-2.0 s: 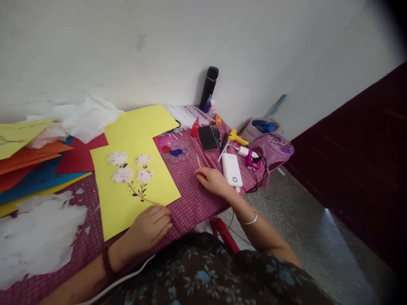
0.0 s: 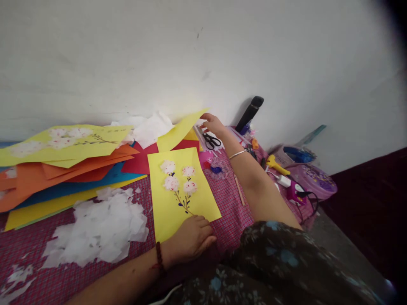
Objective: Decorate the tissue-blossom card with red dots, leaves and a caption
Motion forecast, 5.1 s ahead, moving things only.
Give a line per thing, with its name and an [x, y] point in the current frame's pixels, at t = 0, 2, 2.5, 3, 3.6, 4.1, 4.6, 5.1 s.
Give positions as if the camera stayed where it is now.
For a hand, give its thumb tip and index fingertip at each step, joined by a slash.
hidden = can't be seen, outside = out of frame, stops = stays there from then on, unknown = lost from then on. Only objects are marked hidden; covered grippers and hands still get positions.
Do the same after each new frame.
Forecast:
plain yellow sheet: [181, 130] [186, 138] stops
black smartphone: hidden [247, 159] [260, 169] [243, 171] stops
red pencil: hidden hidden hidden hidden hidden [286, 162] [229, 194] [216, 198]
left hand: [218, 239]/[208, 243] [165, 252]/[171, 242] [170, 255]/[175, 248] [172, 257]/[177, 249] [169, 261]/[178, 255] [176, 255]/[177, 249] [190, 260]/[191, 255] [190, 256]/[190, 245]
right hand: [204, 127]/[198, 118] [254, 167]/[252, 164] [271, 173]/[274, 173] [256, 175]/[256, 177] [246, 155]/[247, 152] [269, 161]/[267, 160] [221, 192]/[220, 195] [213, 187]/[204, 197]

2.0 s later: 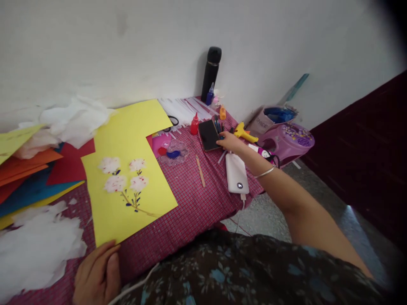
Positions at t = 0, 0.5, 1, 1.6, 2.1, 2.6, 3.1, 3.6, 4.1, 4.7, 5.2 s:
black smartphone: [209, 135] [218, 145] [204, 150] stops
red pencil: hidden hidden hidden hidden [230, 134] [164, 188] [146, 197] [128, 212] [143, 218] [136, 217] [138, 214]
left hand: [111, 259]/[117, 248] [114, 262]/[119, 254] [116, 264]/[120, 255] [109, 271]/[119, 262] [114, 264]/[120, 254] [136, 261]/[140, 255] [139, 257]/[140, 244] [145, 260]/[153, 245] stops
right hand: [217, 142]/[216, 138] [231, 146]/[233, 147] [218, 151]/[217, 154] [209, 130]/[211, 126] [217, 135]/[210, 136] [154, 188]/[158, 190] [138, 186]/[139, 197] [120, 214]/[119, 212] [131, 217]/[129, 218] [127, 217]/[122, 218] [129, 214]/[127, 214]

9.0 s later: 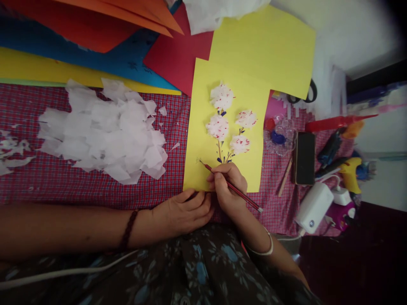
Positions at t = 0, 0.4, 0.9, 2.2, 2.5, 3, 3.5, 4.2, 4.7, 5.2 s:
red pencil: [231, 186] [233, 187] [240, 186] [228, 192] [228, 194] [231, 193] [230, 194] [234, 194] [240, 205] [228, 202]
right hand: [216, 174]/[213, 173] [217, 174]/[214, 174] [226, 174]/[220, 174] [213, 182]/[210, 182] [213, 185]/[210, 185] [216, 181]/[213, 181] [216, 183]/[212, 185] [218, 182]/[215, 183] [225, 189]/[219, 189] [211, 191]/[207, 190]

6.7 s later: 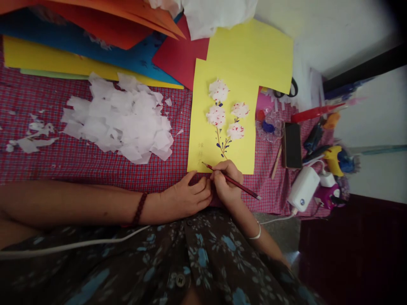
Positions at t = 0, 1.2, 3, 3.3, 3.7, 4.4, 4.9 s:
red pencil: [231, 180] [239, 185] hidden hidden hidden [285, 144] [278, 128]
left hand: [204, 200]/[212, 193] [203, 200]/[211, 194] [185, 195]/[190, 187] [188, 197]/[191, 189] [188, 197]/[193, 188] unknown
right hand: [217, 172]/[214, 172] [226, 169]/[223, 165] unknown

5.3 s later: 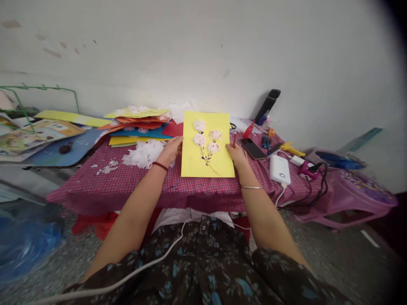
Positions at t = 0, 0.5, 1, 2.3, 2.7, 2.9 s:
yellow card with tissue blossoms: [207, 144] [182, 120] [204, 141] stops
red pencil: [234, 141] [244, 141] [230, 140] [232, 139] stops
left hand: [186, 137]/[188, 139] [170, 129]/[172, 129] [188, 140]/[190, 140] [185, 135]/[192, 137] [190, 142]/[194, 145] [189, 141]/[193, 145]
right hand: [225, 146]/[224, 145] [235, 141]/[233, 143] [230, 138]/[225, 146] [225, 144]/[225, 143] stops

